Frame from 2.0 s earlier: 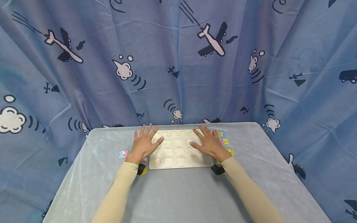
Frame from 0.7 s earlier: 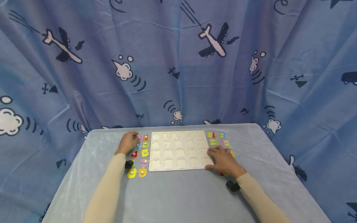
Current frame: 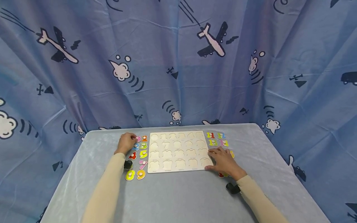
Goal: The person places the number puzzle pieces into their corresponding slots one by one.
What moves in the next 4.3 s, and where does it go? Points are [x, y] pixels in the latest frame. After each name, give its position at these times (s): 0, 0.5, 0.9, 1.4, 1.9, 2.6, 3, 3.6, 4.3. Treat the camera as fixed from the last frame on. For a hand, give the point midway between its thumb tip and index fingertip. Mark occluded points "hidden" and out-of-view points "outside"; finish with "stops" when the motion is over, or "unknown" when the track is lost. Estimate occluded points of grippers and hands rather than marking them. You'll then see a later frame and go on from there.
pink number 0 puzzle piece: [138, 139] [153, 136] stops
orange number 1 puzzle piece: [144, 138] [144, 138] [144, 138] [144, 138] [144, 138] [149, 134] [162, 137] stops
left hand: [144, 138] [158, 135] [160, 136] [160, 136] [151, 138] [156, 134] [168, 135] [170, 136] [150, 131]

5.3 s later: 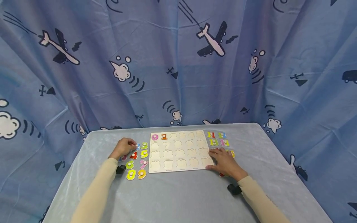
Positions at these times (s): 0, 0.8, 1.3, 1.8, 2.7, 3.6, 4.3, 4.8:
blue number 2 puzzle piece: [137, 147] [158, 135] [172, 135] stops
green number 3 puzzle piece: [144, 146] [144, 146] [144, 146] [144, 146] [144, 146] [149, 141] [176, 135] [182, 136]
left hand: [143, 146] [165, 134] [178, 134] [179, 135] [156, 133] [155, 140] [183, 134] [188, 135]

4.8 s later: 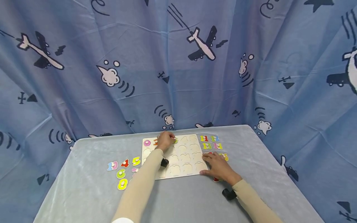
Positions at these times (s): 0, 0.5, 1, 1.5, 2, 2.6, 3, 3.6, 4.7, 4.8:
red number 4 puzzle piece: [125, 164] [125, 164] [125, 164] [125, 164] [125, 164] [125, 163] [141, 149] [171, 139] [184, 139] [184, 140]
left hand: [181, 139] [182, 140] [172, 136] [147, 143] [131, 158] [131, 162] [147, 149] [176, 139] [190, 139] [190, 139]

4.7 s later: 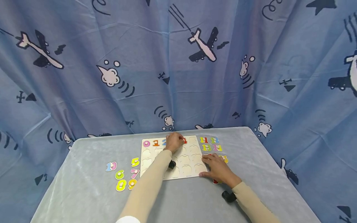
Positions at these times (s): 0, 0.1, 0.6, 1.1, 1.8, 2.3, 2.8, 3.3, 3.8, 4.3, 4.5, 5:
yellow number 5 puzzle piece: [135, 162] [135, 162] [135, 162] [135, 162] [135, 162] [136, 161] [143, 156] [170, 142] [185, 141] [190, 140] [192, 141] [194, 140]
left hand: [190, 140] [190, 140] [188, 137] [170, 144] [141, 157] [142, 161] [151, 154] [176, 142] [191, 140] [196, 140] [197, 139] [200, 139]

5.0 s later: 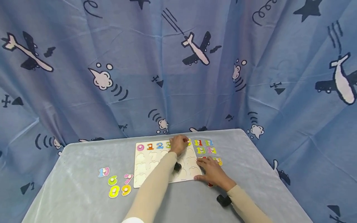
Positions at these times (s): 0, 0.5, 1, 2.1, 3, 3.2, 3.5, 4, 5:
green number 6 puzzle piece: [113, 180] [113, 180] [113, 180] hidden [112, 179] [112, 178] [118, 173] [136, 159] [140, 157]
left hand: [194, 141] [194, 142] [191, 140] [139, 156] [119, 177] [119, 177] [125, 171] [142, 158] [147, 156]

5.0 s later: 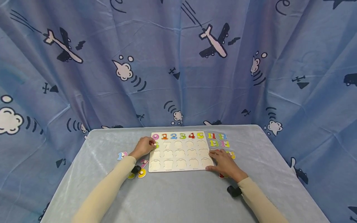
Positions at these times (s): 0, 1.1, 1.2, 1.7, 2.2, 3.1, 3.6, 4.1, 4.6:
pink number 7 puzzle piece: [144, 163] [145, 163] [145, 163] [147, 158] [164, 147] [166, 145] stops
left hand: [162, 145] [152, 162] [152, 162] [155, 157] [170, 145] [174, 144] [163, 142] [141, 159] [138, 173]

